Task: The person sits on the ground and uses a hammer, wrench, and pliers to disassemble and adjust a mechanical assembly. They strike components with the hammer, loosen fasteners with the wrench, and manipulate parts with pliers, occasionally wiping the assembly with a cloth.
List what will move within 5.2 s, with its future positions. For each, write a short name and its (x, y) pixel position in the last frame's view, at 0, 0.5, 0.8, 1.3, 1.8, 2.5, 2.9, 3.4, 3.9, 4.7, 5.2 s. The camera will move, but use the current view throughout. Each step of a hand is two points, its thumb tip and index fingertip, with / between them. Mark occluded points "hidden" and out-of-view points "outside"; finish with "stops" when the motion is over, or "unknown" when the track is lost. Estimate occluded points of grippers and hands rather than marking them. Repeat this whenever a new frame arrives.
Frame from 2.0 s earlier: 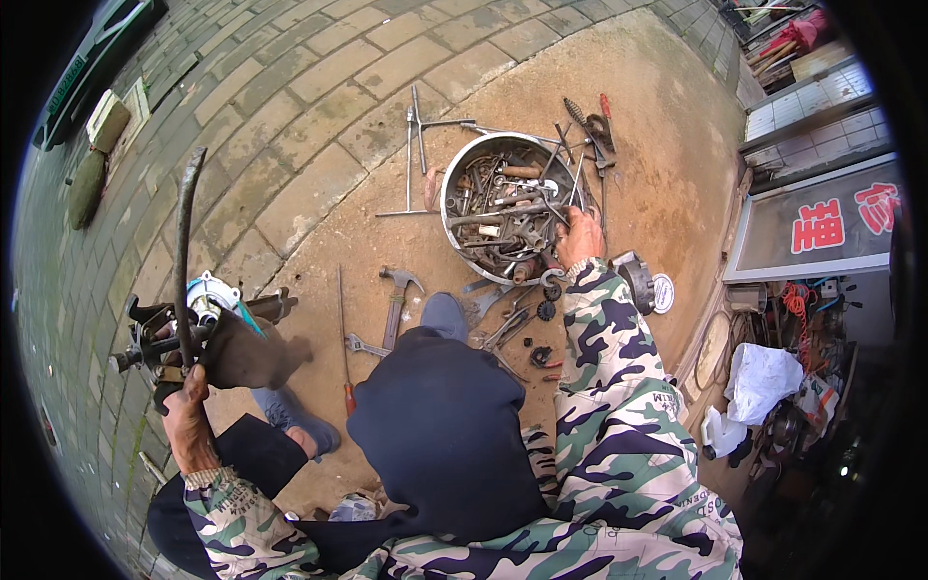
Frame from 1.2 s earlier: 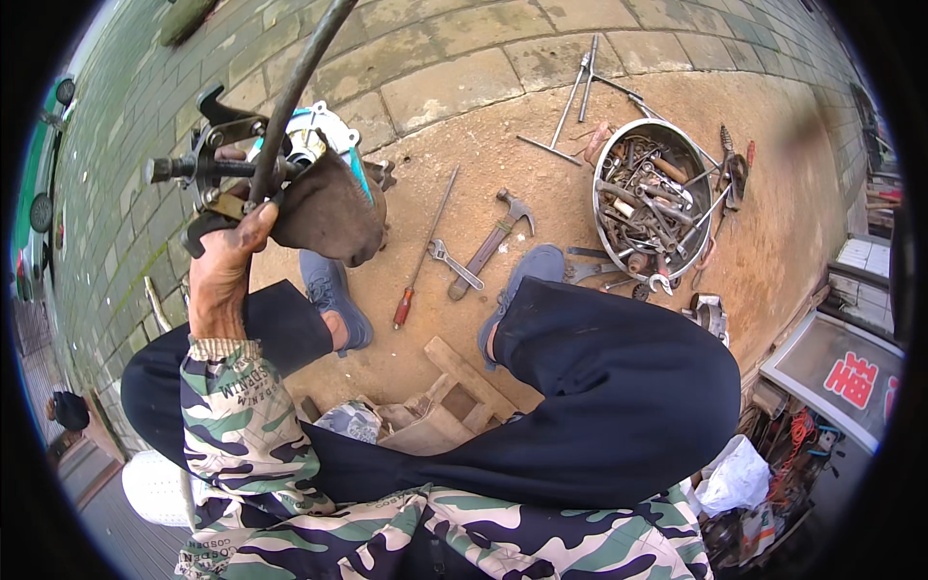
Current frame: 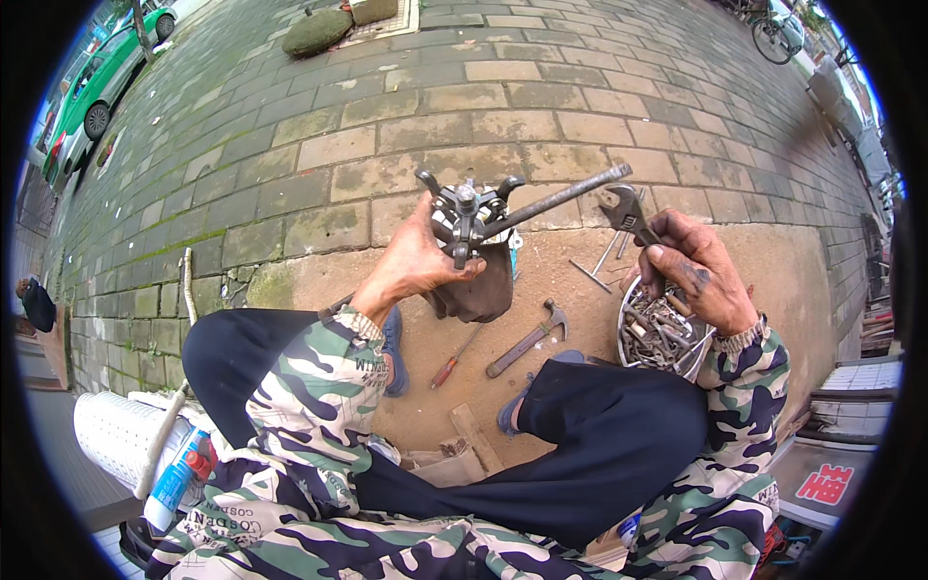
metal housing assembly with teal gasket and attached gear puller: (470, 220) (502, 243) (496, 245) (502, 253) (499, 248) (499, 271) (497, 276) (494, 274) (499, 262) (506, 259) (497, 271)
long steel pry bar: (529, 212) (489, 265) (484, 268) (491, 271) (484, 267) (510, 283) (504, 291) (496, 289) (491, 273) (485, 264) (488, 277)
adjustable wrench: (635, 222) (552, 263) (540, 264) (531, 265) (535, 254) (535, 283) (536, 296) (531, 290) (540, 263) (555, 250) (540, 281)
brown rag: (476, 290) (471, 324) (468, 324) (469, 324) (470, 322) (472, 367) stops
left hand: (479, 267)/(448, 196) (501, 289)/(492, 218) (495, 295)/(487, 220) (497, 299)/(489, 222) (484, 298)/(475, 232) (492, 319)/(475, 246) (503, 327)/(486, 261) (509, 312)/(474, 243) (498, 295)/(472, 228) (498, 280)/(480, 221) (480, 296)/(462, 257)
right hand: (653, 248)/(646, 250) (569, 265)/(574, 292) (558, 264)/(566, 294) (545, 268)/(557, 296) (545, 260)/(560, 288) (549, 293)/(561, 304) (547, 304)/(564, 311) (542, 301)/(550, 303) (548, 273)/(562, 294) (557, 256)/(571, 284) (544, 286)/(558, 319)

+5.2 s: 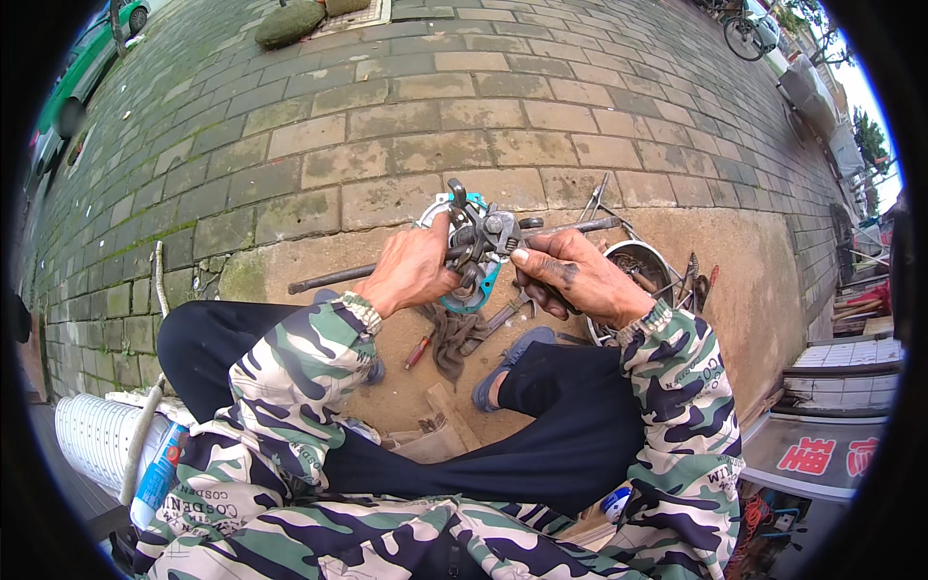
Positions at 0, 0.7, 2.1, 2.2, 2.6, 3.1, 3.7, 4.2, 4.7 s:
long steel pry bar: (458, 252) (449, 251) (400, 252) (394, 256) (382, 259) (395, 275) (403, 276) (419, 299) (419, 281)
adjustable wrench: (512, 239) (512, 233) (540, 217) (531, 219) (537, 216) (539, 220) (552, 201) (553, 204) (548, 197)
left hand: (451, 271)/(433, 234) (440, 269)/(435, 246) (296, 293)/(273, 296) (288, 299)/(263, 304) (263, 310)/(240, 323) (273, 336)/(260, 349) (295, 353)/(281, 374) (323, 390)/(315, 412) (342, 360)/(327, 367)
right hand: (515, 252)/(528, 284) (517, 247)/(528, 280) (546, 231)/(557, 259) (540, 231)/(551, 259) (546, 229)/(558, 255) (538, 238)/(558, 253) (546, 217)/(576, 232) (546, 222)/(573, 218) (542, 213)/(569, 216)

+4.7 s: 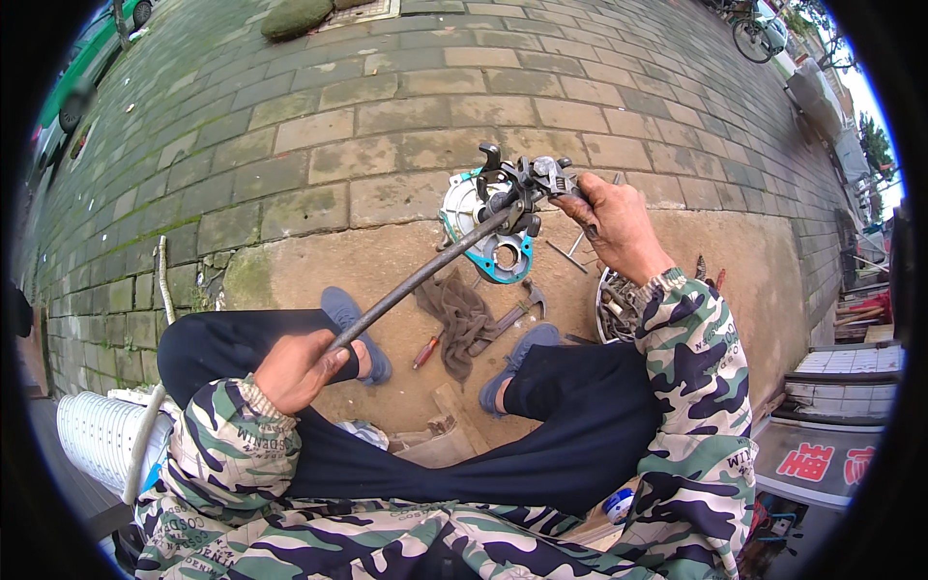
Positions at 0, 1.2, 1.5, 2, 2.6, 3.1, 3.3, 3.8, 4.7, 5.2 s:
metal housing assembly with teal gasket and attached gear puller: (493, 217) (492, 185) (510, 172) (529, 132) (582, 173) (540, 156) (515, 137) (460, 105) (598, 196) (549, 218)
long steel pry bar: (428, 270) (446, 262) (465, 256) (465, 264) (484, 243) (491, 151) (478, 136) (453, 138) (516, 160) (484, 183)
adjustable wrench: (563, 183) (555, 186) (532, 211) (532, 221) (593, 184) (589, 167) (586, 164) (593, 181) (649, 204) (673, 225)
left hand: (344, 352)/(327, 360) (413, 326)/(396, 331) (458, 274)/(451, 262) (478, 245)/(471, 229) (473, 246)/(468, 224) (464, 201)/(437, 168) (437, 195)/(433, 184) (426, 200)/(428, 161) (501, 252)/(489, 245) (496, 268)/(499, 255)
right hand: (557, 198)/(584, 202) (550, 204)/(576, 201) (538, 225)/(570, 215) (539, 236)/(570, 224) (586, 204)/(618, 204) (589, 187)/(616, 195) (589, 187)/(618, 196) (593, 197)/(619, 206) (640, 221)/(662, 233) (659, 229)/(674, 239)

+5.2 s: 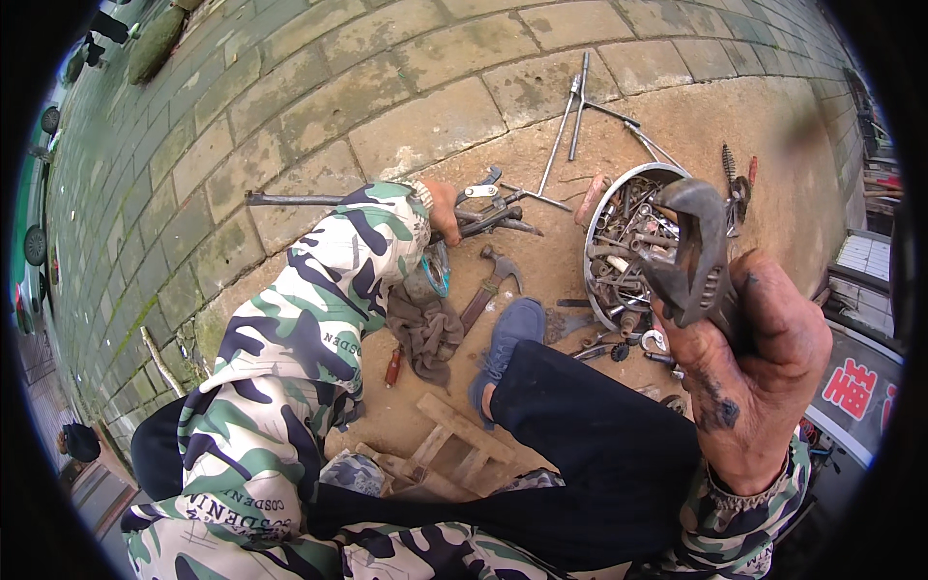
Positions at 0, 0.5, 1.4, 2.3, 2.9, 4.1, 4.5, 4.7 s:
metal housing assembly with teal gasket and attached gear puller: (444, 249) (435, 270) (400, 248) (389, 339) (423, 361) (411, 273) (411, 299) (401, 246)
long steel pry bar: (341, 200) (381, 195) (423, 179) (433, 225) (433, 225) (444, 189) (439, 190) (433, 182)
adjustable wrench: (706, 283) (675, 301) (648, 266) (664, 213) (725, 234) (680, 243) (689, 214) (668, 220)
left hand: (448, 244)/(453, 217) (450, 233)/(454, 200) (414, 145)/(413, 146) (421, 264)/(385, 260) (446, 273)/(414, 263) (410, 188)/(382, 207) (433, 195)/(395, 171) (402, 168)/(385, 167)
right hand: (669, 308)/(704, 315) (646, 336)/(694, 335) (620, 305)/(657, 307) (657, 285)/(706, 315) (713, 299)/(733, 301) (675, 299)/(703, 305) (683, 279)/(717, 304) (648, 282)/(687, 303)

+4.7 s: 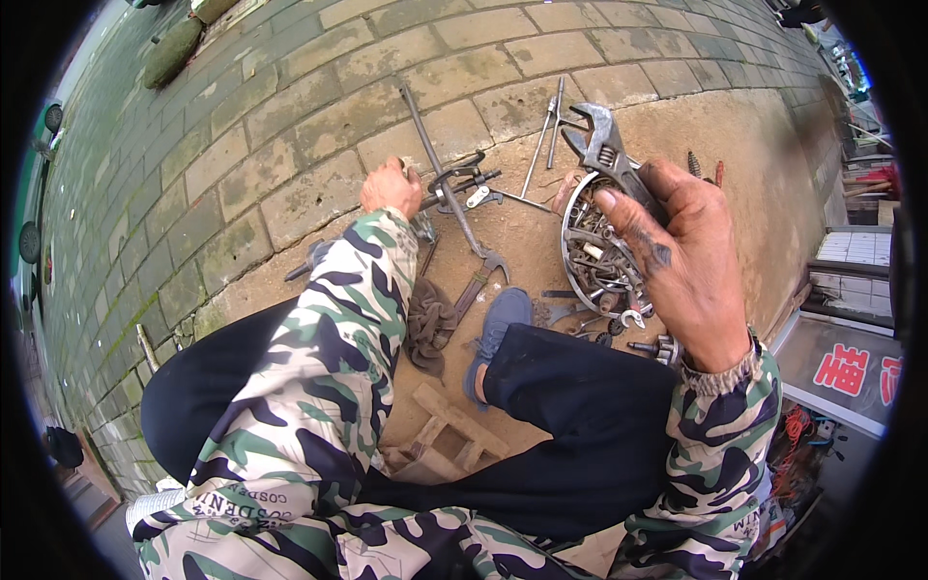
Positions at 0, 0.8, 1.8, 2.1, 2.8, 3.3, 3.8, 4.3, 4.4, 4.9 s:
metal housing assembly with teal gasket and attached gear puller: (423, 200) (409, 171) (396, 165) (393, 167) (376, 162) (376, 170) (363, 187) (367, 208) (359, 213) (384, 205)
long steel pry bar: (441, 177) (447, 165) (451, 168) (451, 168) (443, 161) (456, 220) (473, 250) (457, 261) stops
adjustable wrench: (612, 159) (620, 173) (590, 179) (560, 186) (468, 199) (472, 318) (482, 335) (549, 259) (543, 221) (547, 226)
left hand: (412, 171)/(396, 171) (396, 142)/(369, 147) (402, 154)/(381, 150) (401, 153)/(381, 150) (404, 157)/(384, 152) (405, 158)/(384, 151) (433, 221)/(406, 198) (440, 237)/(410, 210) (442, 236)/(413, 210) (426, 191)/(417, 192)
right hand: (604, 201)/(640, 223) (617, 205)/(645, 220) (594, 208)/(613, 226) (564, 209)/(580, 213) (469, 220)/(486, 216) (476, 333)/(490, 328) (490, 350)/(498, 348) (534, 278)/(552, 273) (541, 240)/(558, 242) (536, 235)/(551, 245)

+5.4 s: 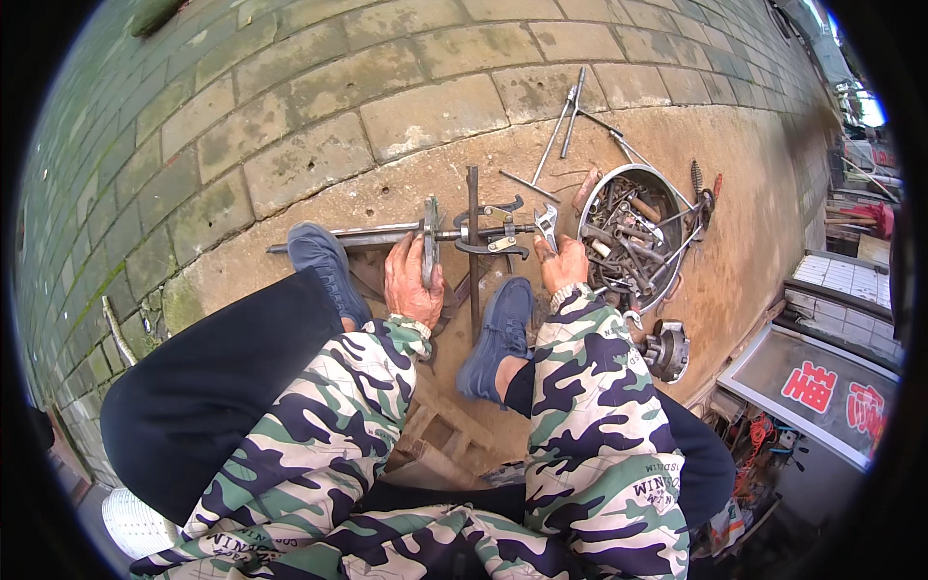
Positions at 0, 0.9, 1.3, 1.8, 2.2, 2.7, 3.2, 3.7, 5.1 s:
metal housing assembly with teal gasket and attached gear puller: (429, 236) (432, 243) (435, 244) (434, 245) (433, 244) (433, 244) (434, 245) (430, 219) (434, 193)
adjustable wrench: (548, 228) (555, 251) (545, 251) (540, 257) (537, 259) (538, 256) (538, 254) (541, 206) (507, 242)
left hand: (440, 265)/(418, 235) (438, 257)/(417, 258) (441, 260)/(420, 259) (442, 261)/(421, 260) (439, 261)/(420, 260) (442, 260)/(421, 259) (441, 260)/(421, 257) (438, 217)/(416, 224) (433, 157)/(406, 171)
right hand: (536, 237)/(551, 251) (555, 263)/(564, 265) (552, 274)/(558, 267) (544, 281)/(550, 281) (538, 279)/(544, 282) (536, 277)/(542, 281) (539, 277)/(543, 278) (549, 220)/(558, 220) (486, 264)/(495, 273)

